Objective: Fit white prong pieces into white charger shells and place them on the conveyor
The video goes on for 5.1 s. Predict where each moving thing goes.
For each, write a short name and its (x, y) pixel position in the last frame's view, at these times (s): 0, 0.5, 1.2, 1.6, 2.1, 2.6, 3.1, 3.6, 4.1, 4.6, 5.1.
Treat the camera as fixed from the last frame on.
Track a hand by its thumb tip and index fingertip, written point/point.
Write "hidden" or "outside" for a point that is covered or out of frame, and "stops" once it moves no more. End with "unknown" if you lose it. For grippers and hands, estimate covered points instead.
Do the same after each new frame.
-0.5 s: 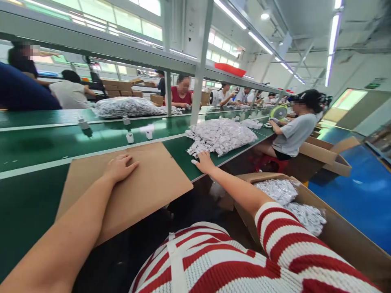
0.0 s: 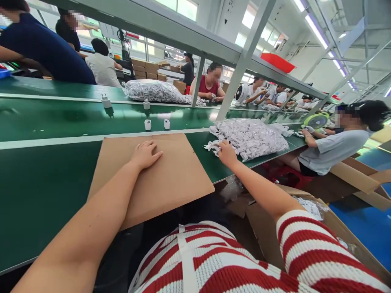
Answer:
white charger shell: (148, 125) (148, 125) (138, 119) (180, 128) (167, 142) (169, 147) (173, 150) (143, 124) (111, 126) stops
white charger shell: (166, 124) (166, 124) (166, 124) (166, 124) (166, 124) (166, 124) (166, 124) (166, 124) (116, 119) (177, 136) (172, 142)
white prong piece: hidden (209, 150) (184, 143) (184, 145) (175, 152) (174, 153) (175, 152) (141, 121) (105, 121) stops
white prong piece: hidden hidden hidden hidden hidden hidden hidden (208, 155) (187, 150) (186, 153) (187, 156)
left hand: (161, 152)/(156, 145) (163, 153)/(157, 146) (134, 124)/(126, 125) (176, 149)/(174, 149) (177, 153)/(176, 154) (177, 154)/(177, 155) (178, 154)/(176, 155) (148, 126)/(144, 127) (106, 123)/(98, 125) (179, 150)/(171, 150) (179, 156)/(172, 145)
right hand: (220, 148)/(215, 145) (208, 155)/(209, 150) (187, 136)/(186, 132) (184, 138)/(185, 138) (177, 149)/(175, 147) (178, 149)/(175, 148) (176, 148)/(174, 147) (210, 152)/(207, 148) (192, 137)/(187, 134) (185, 137)/(184, 138) (180, 141)/(182, 139)

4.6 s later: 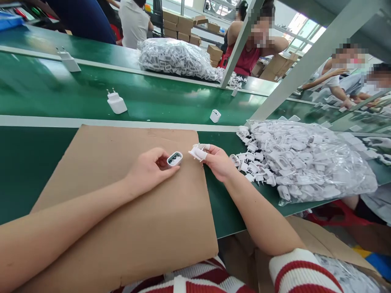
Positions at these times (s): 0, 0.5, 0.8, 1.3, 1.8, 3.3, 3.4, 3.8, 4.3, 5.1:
white charger shell: (175, 159) (177, 168) (180, 169) (180, 170) (177, 168) hidden (101, 103) stops
white charger shell: (215, 116) (215, 116) (215, 116) (215, 116) (215, 116) hidden hidden (178, 160) (178, 164) (178, 168)
white prong piece: (197, 153) (198, 158) (194, 161) (187, 167) (182, 165) hidden (94, 95) (94, 95) (94, 95) hidden
white prong piece: hidden hidden hidden hidden hidden (194, 142) (198, 142) (197, 152) (194, 159) (179, 166)
left hand: (180, 168)/(171, 161) (178, 179)/(175, 153) (175, 174)/(177, 167) (178, 175)/(178, 173) (178, 175)/(174, 172) unknown
right hand: (194, 152)/(193, 148) (185, 156)/(191, 149) (184, 160)/(184, 152) (181, 168)/(169, 165) (178, 167)/(172, 162) (206, 143)/(206, 140) (206, 143)/(206, 140) (194, 151)/(195, 147) (187, 156)/(190, 151) (180, 168)/(173, 163)

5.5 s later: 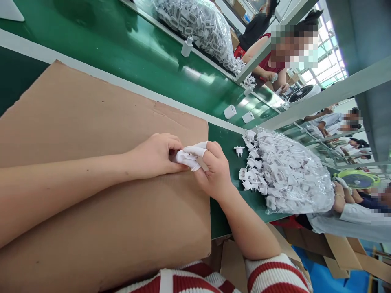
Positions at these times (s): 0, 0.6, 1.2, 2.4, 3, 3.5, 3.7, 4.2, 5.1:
white charger shell: (178, 157) (187, 160) (201, 132) outside stops
white charger shell: (230, 112) (230, 112) (230, 112) (208, 115) (197, 155) (190, 157) (191, 158) (194, 157) (89, 51)
white prong piece: (183, 155) (184, 153) (171, 114) (102, 31) (102, 31) (102, 31) (102, 31) (102, 31) hidden
white prong piece: hidden hidden hidden (284, 146) (222, 151) (196, 154) (196, 154) (199, 154) (184, 74)
left hand: (191, 166)/(179, 163) (190, 167)/(178, 164) (191, 142)/(180, 129) (200, 120)/(193, 112) (195, 164)/(191, 153) (194, 163)/(187, 160) stops
right hand: (193, 160)/(185, 152) (196, 160)/(195, 165) (212, 142)/(220, 127) (215, 139)/(216, 124) (203, 153)/(203, 144) (200, 158)/(193, 159) (202, 158)/(199, 164) (199, 156)/(198, 162) (237, 142)/(236, 136)

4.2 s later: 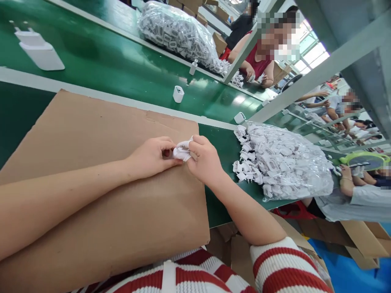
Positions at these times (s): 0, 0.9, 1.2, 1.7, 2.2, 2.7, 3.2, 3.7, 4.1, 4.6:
white charger shell: (177, 153) (84, 86) (29, 46) (29, 46) (29, 46) (29, 46) (29, 46) (29, 46) (29, 46) hidden
white charger shell: (178, 94) (178, 94) (167, 86) (183, 132) (182, 150) (174, 153) (173, 154) (184, 145) (154, 85) outside
white charger shell: (239, 118) (239, 118) (239, 118) (239, 118) (239, 118) (239, 118) (239, 118) (239, 118) (239, 118) (177, 93)
white prong piece: (180, 150) (155, 89) (143, 62) (143, 62) (143, 62) (143, 62) (143, 62) (143, 62) hidden hidden
white prong piece: hidden (256, 132) (235, 137) (210, 152) (207, 145) (179, 150) (176, 151) (186, 139) (154, 78) outside
white prong piece: hidden hidden (228, 132) (228, 132) (228, 132) (228, 132) (228, 132) (228, 132) (227, 130) (213, 130)
right hand: (189, 154)/(188, 159) (228, 138)/(226, 133) (209, 140)/(215, 139) (201, 157)/(194, 150) (197, 145)/(197, 140) (189, 153)/(181, 154) (191, 154)/(185, 157) (195, 141)/(196, 126) (218, 132)/(222, 126) (216, 128)/(218, 124)

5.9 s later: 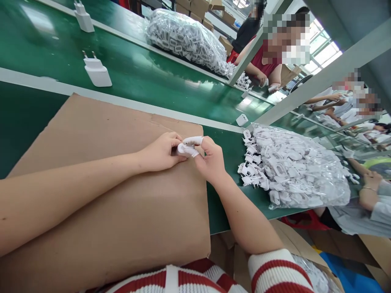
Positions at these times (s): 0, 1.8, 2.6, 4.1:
white charger shell: (181, 150) hidden (185, 89) hidden
white charger shell: (242, 120) (242, 120) (242, 120) (212, 120)
white prong piece: (184, 147) (197, 162) (183, 82) hidden
right hand: (191, 149)/(185, 145) (188, 155)/(184, 147) (187, 137)/(187, 130) (219, 129)/(217, 126)

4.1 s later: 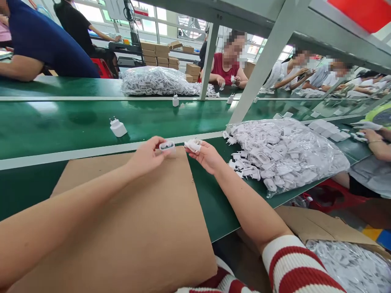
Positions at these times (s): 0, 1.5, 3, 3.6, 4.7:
white charger shell: (167, 146) (156, 172) (173, 169) (182, 164) (162, 146)
white prong piece: (192, 146) (170, 166) (162, 158) (168, 152) (148, 138)
left hand: (171, 150)/(168, 144) (175, 174)/(173, 173) (166, 169)/(169, 169) (168, 184)/(165, 157) (158, 144)/(146, 135)
right hand: (190, 145)/(191, 142) (182, 168)/(177, 171) (167, 181)/(163, 158) (176, 178)/(173, 154) (164, 182)/(163, 165)

